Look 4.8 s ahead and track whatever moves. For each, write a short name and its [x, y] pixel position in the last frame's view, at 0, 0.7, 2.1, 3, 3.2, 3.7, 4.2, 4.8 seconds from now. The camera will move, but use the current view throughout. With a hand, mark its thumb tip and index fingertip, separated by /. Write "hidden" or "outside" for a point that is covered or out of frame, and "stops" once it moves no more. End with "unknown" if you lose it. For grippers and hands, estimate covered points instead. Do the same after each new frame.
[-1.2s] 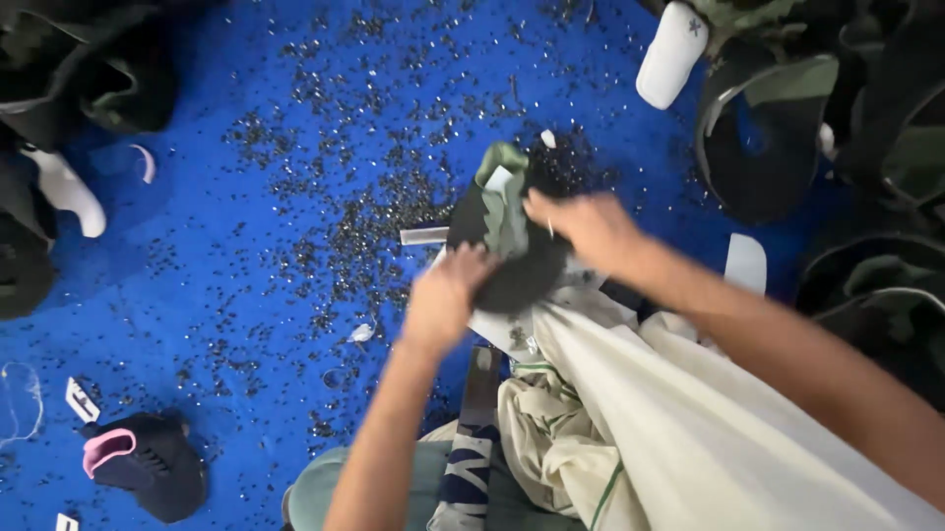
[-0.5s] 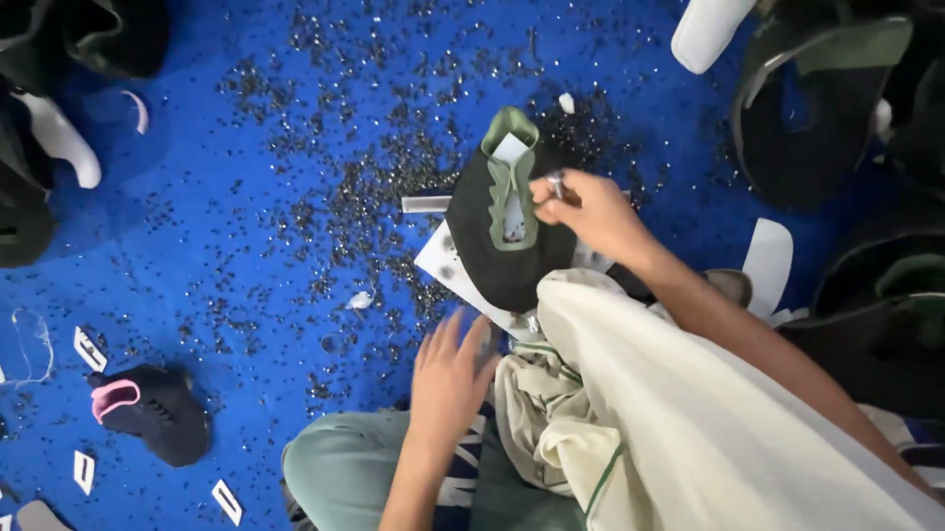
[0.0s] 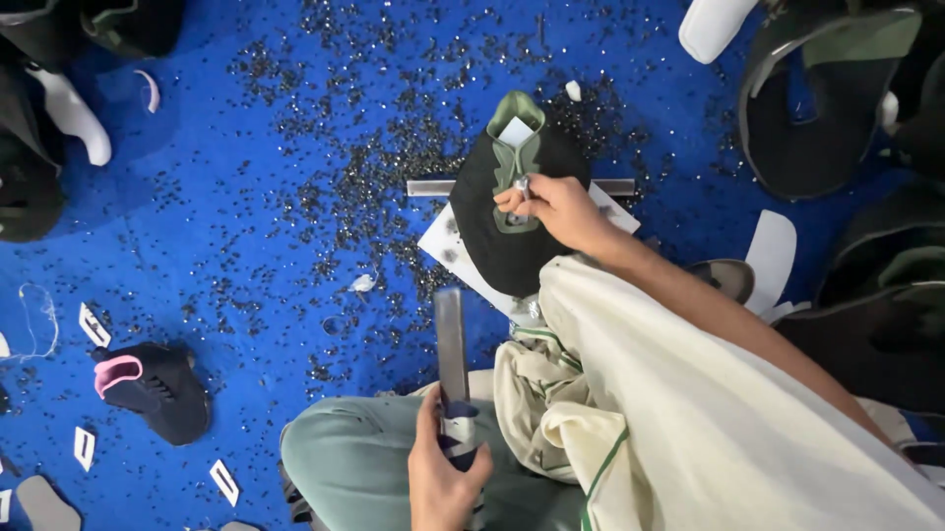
flat metal bar with cloth-wrapped handle: [455, 386] [456, 320] [433, 396] [468, 271] [416, 313] [467, 316] [433, 352] [476, 254]
small metal hole punch: [523, 189] [543, 159] [528, 135] [540, 123] [510, 147] [489, 226] [492, 200] [492, 185]
left hand: [485, 443]/[436, 382] [500, 357]/[468, 349] [479, 364]/[428, 359] [503, 309]/[473, 296] [476, 346]/[443, 344] [485, 350]/[459, 341] [477, 350]/[449, 339] [492, 311]/[464, 308]
right hand: [520, 201]/[514, 199] [531, 163]/[526, 172] [520, 129]/[511, 134] [542, 113]/[531, 114] [502, 151]/[498, 156] [493, 224]/[472, 209] [490, 201]/[471, 192] [493, 184]/[481, 180]

